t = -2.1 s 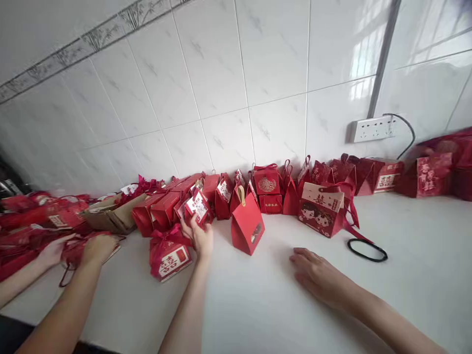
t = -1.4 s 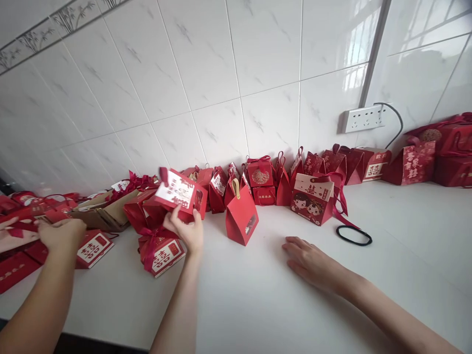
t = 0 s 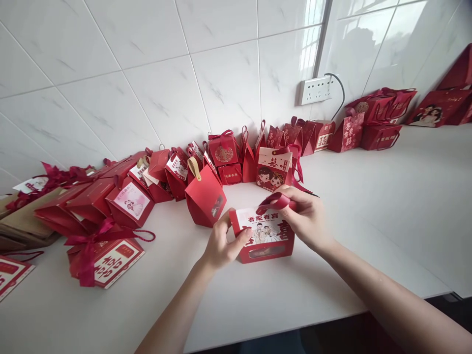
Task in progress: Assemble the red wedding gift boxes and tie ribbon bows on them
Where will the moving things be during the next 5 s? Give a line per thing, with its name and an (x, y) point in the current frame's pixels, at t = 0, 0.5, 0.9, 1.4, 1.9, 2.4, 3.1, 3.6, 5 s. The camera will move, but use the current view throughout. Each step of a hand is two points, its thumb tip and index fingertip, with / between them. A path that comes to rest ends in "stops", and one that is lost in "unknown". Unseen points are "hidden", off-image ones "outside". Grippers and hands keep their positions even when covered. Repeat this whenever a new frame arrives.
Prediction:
red window gift box with white cartoon card and ribbon loop: (263, 234) (272, 239) (266, 239) stops
left hand: (250, 228)/(249, 222) (275, 210)/(274, 212) (259, 204)/(257, 219) (256, 204)/(255, 221) (258, 203)/(255, 221) (261, 203)/(258, 220) (262, 205)/(261, 218) (262, 217)/(262, 212) (259, 214)/(259, 219)
right hand: (272, 201)/(271, 208) (278, 199)/(275, 207) (281, 212)/(266, 213) (272, 217)/(267, 219) (273, 215)/(272, 209) (272, 209)/(270, 218) (268, 210)/(267, 219) (271, 209)/(267, 217) (272, 209)/(272, 219)

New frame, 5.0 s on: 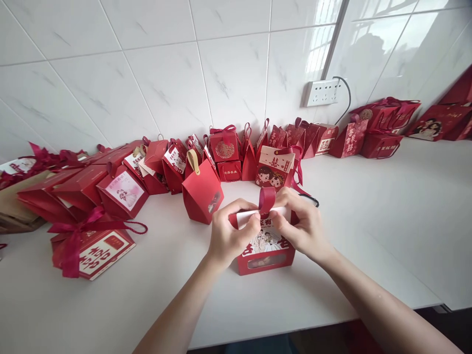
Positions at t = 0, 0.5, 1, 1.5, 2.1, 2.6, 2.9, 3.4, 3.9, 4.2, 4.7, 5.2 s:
red window gift box with white cartoon card and ribbon loop: (265, 243) (258, 219) (133, 181) (178, 184) (135, 177) (131, 194) (148, 204) stops
plain red window gift box with gold handle: (202, 192) (202, 192) (202, 192) (202, 192) (162, 188) (174, 191) stops
red gift box with pink bride card: (122, 193) (122, 193) (122, 193) (122, 193) (122, 193) (107, 176) (93, 161) (55, 121) (240, 218) (248, 230) (255, 236) (255, 237)
left hand: (258, 213)/(257, 219) (243, 215)/(239, 220) (120, 188)/(119, 187) (202, 198)/(161, 187) (166, 192)/(129, 188) (116, 189)/(111, 185) (111, 186)/(103, 185) (40, 149)/(23, 124) (228, 214)/(220, 216) (227, 213)/(214, 227) (249, 210)/(252, 212) (249, 211)/(253, 214)
right hand: (271, 209)/(271, 220) (287, 195)/(288, 176) (251, 224)/(247, 224) (255, 223)/(250, 226) (256, 224)/(249, 227) (252, 225)/(249, 228) (252, 225)/(248, 228) (252, 226)/(248, 229) (276, 193)/(279, 180) (259, 214)/(271, 189) (259, 213)/(261, 211) (260, 212)/(268, 206)

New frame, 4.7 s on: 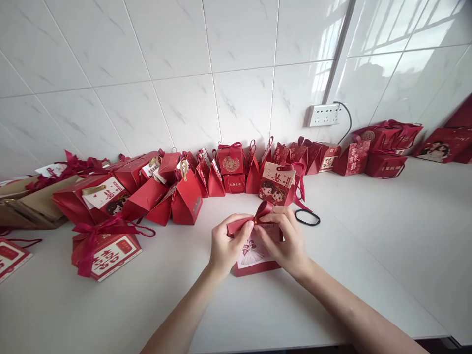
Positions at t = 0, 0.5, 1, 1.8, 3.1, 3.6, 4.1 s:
red gift box with pink bride card: (255, 247) (254, 248) (256, 251) (255, 255) (246, 262) (378, 309) outside
left hand: (251, 221)/(253, 222) (250, 221)/(254, 224) (250, 223)/(251, 221) (250, 224)/(251, 230) (245, 208)/(239, 227) (347, 327)/(304, 229) outside/(435, 237)
right hand: (259, 224)/(261, 223) (260, 223)/(268, 218) (260, 223)/(264, 203) (265, 228)/(261, 203) (252, 238)/(258, 241) unknown

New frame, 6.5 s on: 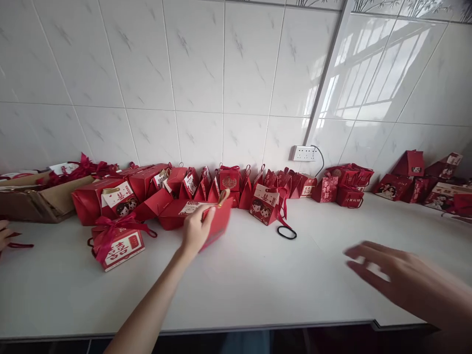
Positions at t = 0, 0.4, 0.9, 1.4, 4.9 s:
plain red window gift box with gold handle: (216, 221) (277, 340) outside (320, 344) hidden
left hand: (211, 206)/(215, 208) (255, 242)/(255, 259) (309, 311)/(312, 307) (307, 327)/(295, 305) (301, 299)/(304, 290)

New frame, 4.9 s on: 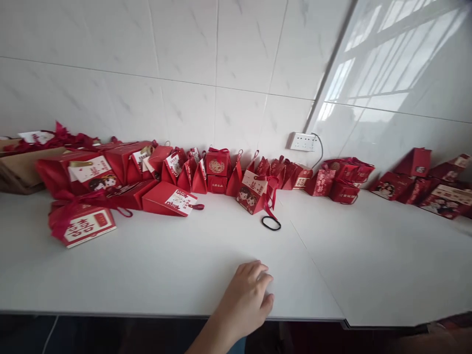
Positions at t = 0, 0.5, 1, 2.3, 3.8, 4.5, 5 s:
red window gift box with white cartoon card and ribbon loop: (168, 200) (159, 203) (167, 198) (210, 218) stops
left hand: (270, 296)/(275, 287) (191, 226)/(205, 217) (174, 199)/(184, 197) (219, 220)/(218, 221) (219, 223)/(218, 226) stops

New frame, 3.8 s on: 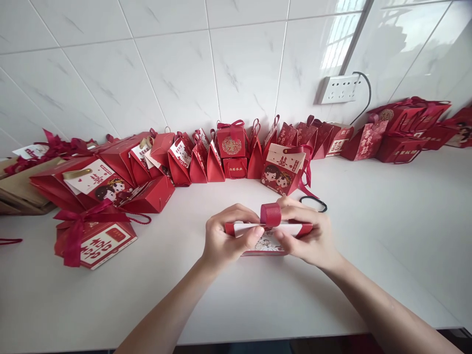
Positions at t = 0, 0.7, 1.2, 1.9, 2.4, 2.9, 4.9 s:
red window gift box with white cartoon card and ribbon loop: (265, 237) (267, 235) (269, 236) (269, 235) (260, 223) (272, 212) hidden
left hand: (264, 223)/(262, 228) (265, 224)/(262, 226) (265, 226)/(262, 227) (263, 223)/(262, 230) (255, 211)/(252, 200) (257, 220)/(253, 192) (262, 231)/(269, 213)
right hand: (271, 227)/(265, 227) (272, 222)/(265, 226) (273, 223)/(270, 228) (272, 222)/(267, 228) (264, 222)/(258, 209) (279, 188)/(268, 194) unknown

